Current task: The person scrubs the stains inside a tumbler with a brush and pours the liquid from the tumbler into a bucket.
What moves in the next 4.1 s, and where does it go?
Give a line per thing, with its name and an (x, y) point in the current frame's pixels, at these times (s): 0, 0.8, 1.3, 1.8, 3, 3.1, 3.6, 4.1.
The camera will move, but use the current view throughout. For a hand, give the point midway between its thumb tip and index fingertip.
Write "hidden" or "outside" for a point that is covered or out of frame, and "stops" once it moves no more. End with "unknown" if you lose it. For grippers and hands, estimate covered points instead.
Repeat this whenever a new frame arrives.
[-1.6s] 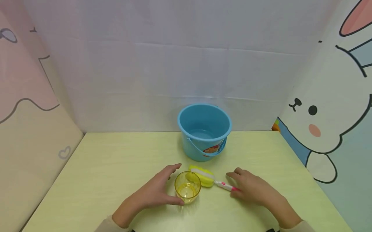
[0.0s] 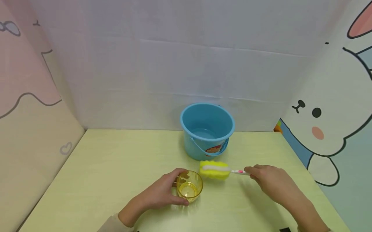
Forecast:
yellow sponge brush with pink handle: (239, 172) (235, 165) (225, 162) (216, 163) (205, 168) (205, 167) (205, 166) (208, 167)
right hand: (247, 177) (248, 163) (237, 159) (224, 159) (209, 165) (209, 165) (210, 163) (213, 166)

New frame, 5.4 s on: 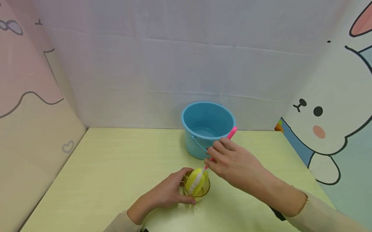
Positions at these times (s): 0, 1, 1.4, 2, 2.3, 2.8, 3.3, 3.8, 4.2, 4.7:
yellow sponge brush with pink handle: (209, 164) (214, 164) (214, 164) (211, 164) (211, 163) (213, 160) (215, 160) (218, 163) (218, 164) (215, 163)
right hand: (213, 162) (219, 164) (218, 165) (216, 163) (215, 161) (217, 160) (221, 159) (224, 162) (222, 163) (218, 163)

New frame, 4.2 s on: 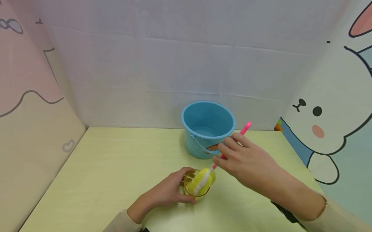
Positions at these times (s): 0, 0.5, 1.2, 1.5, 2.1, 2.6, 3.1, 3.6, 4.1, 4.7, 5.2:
yellow sponge brush with pink handle: (218, 163) (215, 162) (215, 159) (216, 158) (222, 157) (224, 160) (222, 162) (218, 162) (215, 159) (218, 155) (224, 154)
right hand: (223, 163) (218, 163) (217, 159) (220, 158) (228, 158) (231, 161) (228, 164) (222, 162) (219, 159) (222, 156) (227, 153)

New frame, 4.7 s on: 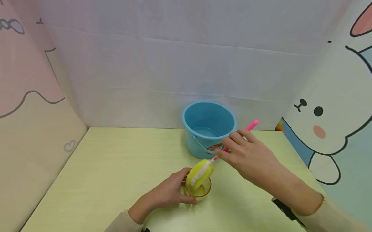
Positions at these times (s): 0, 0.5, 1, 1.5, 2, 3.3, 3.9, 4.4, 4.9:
yellow sponge brush with pink handle: (219, 155) (225, 154) (228, 156) (229, 159) (231, 160) (243, 154) (246, 154) (250, 155) (254, 155)
right hand: (222, 156) (228, 153) (234, 156) (235, 160) (238, 160) (252, 153) (255, 154) (258, 156) (259, 158)

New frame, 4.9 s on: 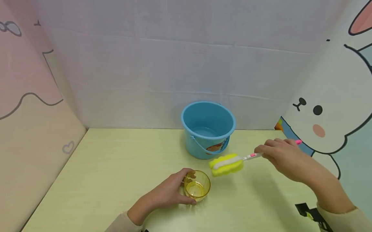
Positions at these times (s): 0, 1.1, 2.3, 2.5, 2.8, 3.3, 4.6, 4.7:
yellow sponge brush with pink handle: (253, 155) (252, 162) (247, 169) stops
right hand: (258, 158) (255, 165) (250, 171) (249, 171) (249, 172) (249, 173) (248, 164) (248, 159)

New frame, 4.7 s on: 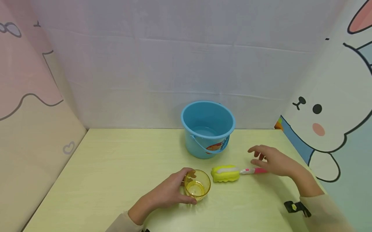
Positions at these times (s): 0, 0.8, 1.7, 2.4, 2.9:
right hand: (248, 158) (244, 132) (238, 115) (231, 111) (229, 113)

